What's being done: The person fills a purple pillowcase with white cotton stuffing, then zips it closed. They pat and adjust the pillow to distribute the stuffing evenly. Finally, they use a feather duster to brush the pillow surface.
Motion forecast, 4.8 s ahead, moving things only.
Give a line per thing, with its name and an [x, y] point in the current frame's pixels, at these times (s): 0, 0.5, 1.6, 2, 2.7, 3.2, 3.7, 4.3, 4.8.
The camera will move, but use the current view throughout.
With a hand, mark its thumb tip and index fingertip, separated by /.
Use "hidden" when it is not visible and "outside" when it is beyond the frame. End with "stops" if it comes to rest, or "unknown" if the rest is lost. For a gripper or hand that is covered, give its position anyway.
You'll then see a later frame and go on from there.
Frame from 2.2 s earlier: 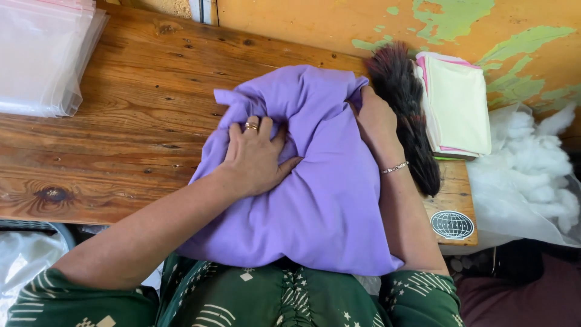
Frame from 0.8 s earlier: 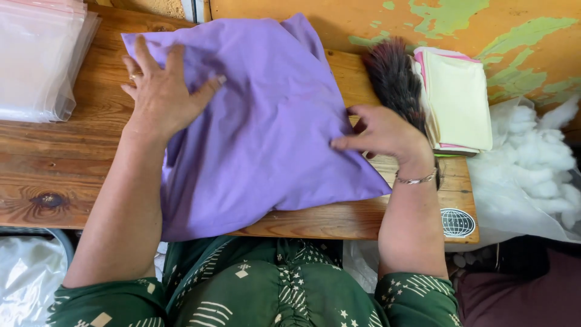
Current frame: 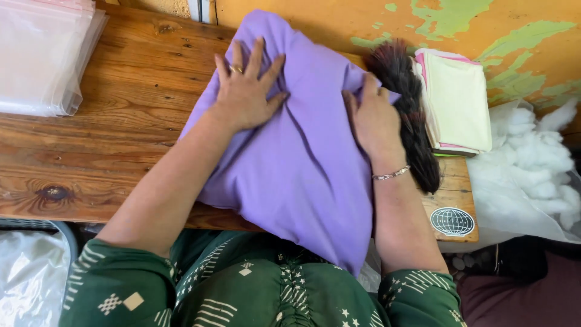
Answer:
purple pillow: [286, 141] [300, 157] [262, 124] [290, 132] [279, 140] [283, 150] [291, 142] [308, 161] [292, 163]
left hand: [287, 94]/[282, 55] [296, 130]/[288, 102] [247, 93]/[248, 88] [285, 121]/[259, 123] [288, 129]/[269, 118] [282, 119]/[276, 66] [250, 69]/[234, 72] [271, 124]/[286, 107] [290, 130]/[295, 112]
right hand: [347, 92]/[368, 75] [356, 98]/[364, 93] [273, 169]/[261, 122] [359, 93]/[385, 66] [308, 103]/[315, 100] [318, 103]/[329, 87] [374, 82]/[382, 82] [392, 105]/[407, 100] [274, 140]/[281, 143]

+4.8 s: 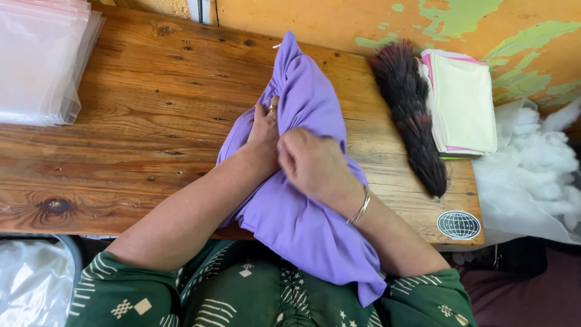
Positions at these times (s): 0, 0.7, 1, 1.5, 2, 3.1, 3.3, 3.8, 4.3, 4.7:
purple pillow: [295, 168] [302, 185] [304, 180] [302, 181] [301, 189] [307, 205] [305, 204] [302, 175] [301, 161] [292, 143]
left hand: [292, 134]/[297, 115] [305, 146]/[288, 95] [305, 115]/[299, 82] [304, 138]/[292, 74] [301, 144]/[296, 75] [335, 133]/[319, 133] [339, 137]/[323, 134] [276, 69]/[266, 49] [256, 74]/[232, 28] [303, 114]/[287, 75]
right hand: [279, 147]/[286, 149] [306, 135]/[308, 99] [313, 145]/[319, 126] [325, 128]/[326, 111] [311, 133]/[324, 102] [334, 109]/[337, 98] [341, 108]/[343, 98] [322, 129]/[347, 80] [371, 92]/[382, 92] [343, 107]/[360, 90]

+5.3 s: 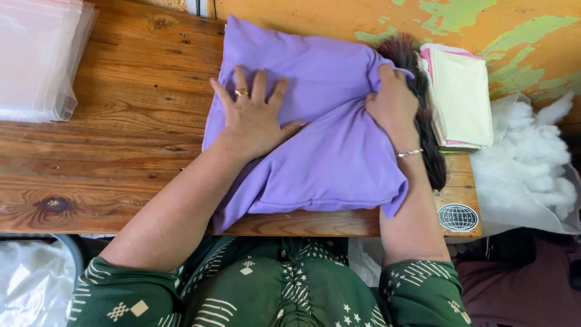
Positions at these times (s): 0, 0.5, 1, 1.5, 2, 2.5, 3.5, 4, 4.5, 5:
purple pillow: [304, 123] [310, 134] [305, 142] [307, 133] [291, 142] [286, 135] [290, 174] [288, 159] [301, 135] [304, 126]
left hand: [302, 125]/[283, 81] [318, 177]/[309, 137] [302, 190]/[286, 146] [297, 204]/[290, 164] [259, 186]/[241, 187] [304, 164]/[299, 127] [274, 139]/[283, 129] [274, 236]/[286, 158] [248, 170]/[259, 121] [293, 210]/[298, 114]
right hand: [373, 96]/[380, 78] [314, 214]/[320, 172] [324, 205]/[329, 165] [348, 200]/[359, 166] [379, 187]/[374, 186] [326, 188]/[319, 148] [340, 152]/[338, 137] [343, 236]/[338, 162] [364, 196]/[368, 151] [310, 182]/[312, 121]

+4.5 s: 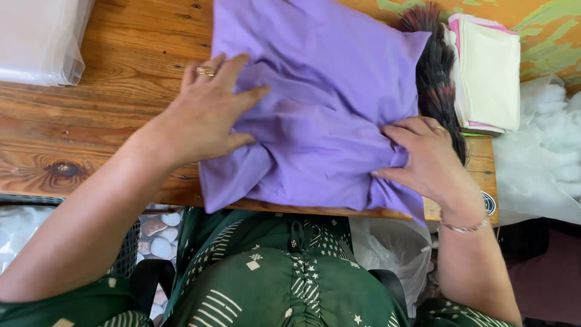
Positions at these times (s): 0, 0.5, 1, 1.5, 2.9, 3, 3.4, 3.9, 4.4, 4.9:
purple pillow: [313, 109] [317, 100] [309, 135] [308, 128] [307, 132] [297, 130] [270, 140] [271, 138] [273, 141] [280, 136]
dark feather duster: [437, 89] [437, 89] [437, 89] [437, 89] [431, 92] [433, 94] [284, 134] [374, 104] [437, 101] [491, 116]
left hand: [257, 143]/[270, 92] [301, 188]/[312, 86] [257, 170]/[263, 71] [295, 115]/[298, 98] [317, 199]/[327, 150] [294, 202]/[296, 151] [268, 151]/[273, 117] [261, 113]/[249, 86] [265, 85]/[236, 59] [301, 50]/[268, 21]
right hand: [375, 177]/[383, 129] [320, 161]/[326, 96] [382, 172]/[392, 91] [346, 117]/[331, 93] [446, 148]/[447, 125] [448, 151]/[454, 133] [384, 187]/[359, 162] [412, 184]/[409, 160] [428, 171]/[424, 169] [438, 195]/[425, 178]

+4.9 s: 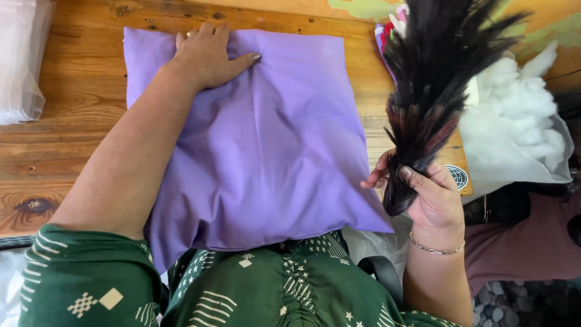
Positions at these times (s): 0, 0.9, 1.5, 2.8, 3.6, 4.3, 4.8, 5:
purple pillow: [254, 141] [231, 139] [231, 139] [276, 113] [297, 128] [241, 157] [241, 154] [241, 151]
dark feather duster: [434, 91] [393, 87] [379, 71] [398, 37] [394, 80] [280, 68] [346, 54] [255, 105]
left hand: [259, 56]/[225, 32] [324, 187]/[309, 188] [313, 166]/[304, 169] [179, 20]/[165, 20] [293, 127]/[275, 83] [239, 127]/[220, 83] [264, 122]/[251, 89] [268, 117]/[251, 93]
right hand: [404, 172]/[390, 158] [357, 123]/[348, 125] [328, 131]/[327, 118] [418, 89]/[429, 93] [418, 138]/[410, 115] [351, 134]/[328, 107] [378, 90]/[368, 72] [322, 144]/[297, 125]

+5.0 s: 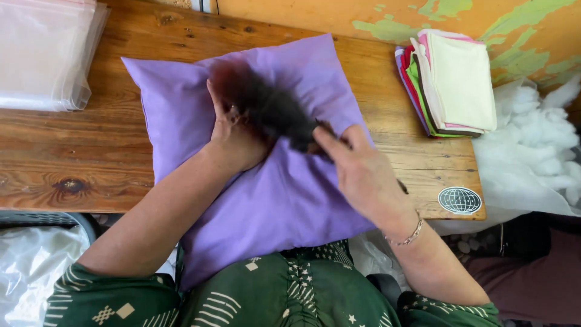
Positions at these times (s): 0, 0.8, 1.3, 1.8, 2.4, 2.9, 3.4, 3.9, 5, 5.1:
purple pillow: [259, 154] [262, 160] [243, 148] [243, 135] [266, 122] [268, 120] [269, 117] [270, 118] [302, 148] [301, 147]
dark feather duster: [277, 111] [342, 131] [323, 61] [395, 88] [391, 92] [374, 117] [385, 135] [348, 135] [328, 115] [410, 100]
left hand: [287, 124]/[273, 102] [237, 78]/[224, 72] [225, 104]/[194, 76] [262, 110]/[243, 80] [279, 131]/[263, 94] [267, 138]/[246, 95] [269, 137]/[248, 98] [291, 145]/[275, 108] [320, 196]/[310, 157] [318, 194]/[309, 150]
right hand: [337, 153]/[314, 134] [378, 192]/[381, 184] [350, 114]/[351, 88] [417, 134]/[416, 120] [411, 163]/[413, 135] [403, 180]/[403, 158] [410, 193]/[410, 171] [390, 193]/[383, 171] [388, 156]/[374, 142] [433, 145]/[430, 131]

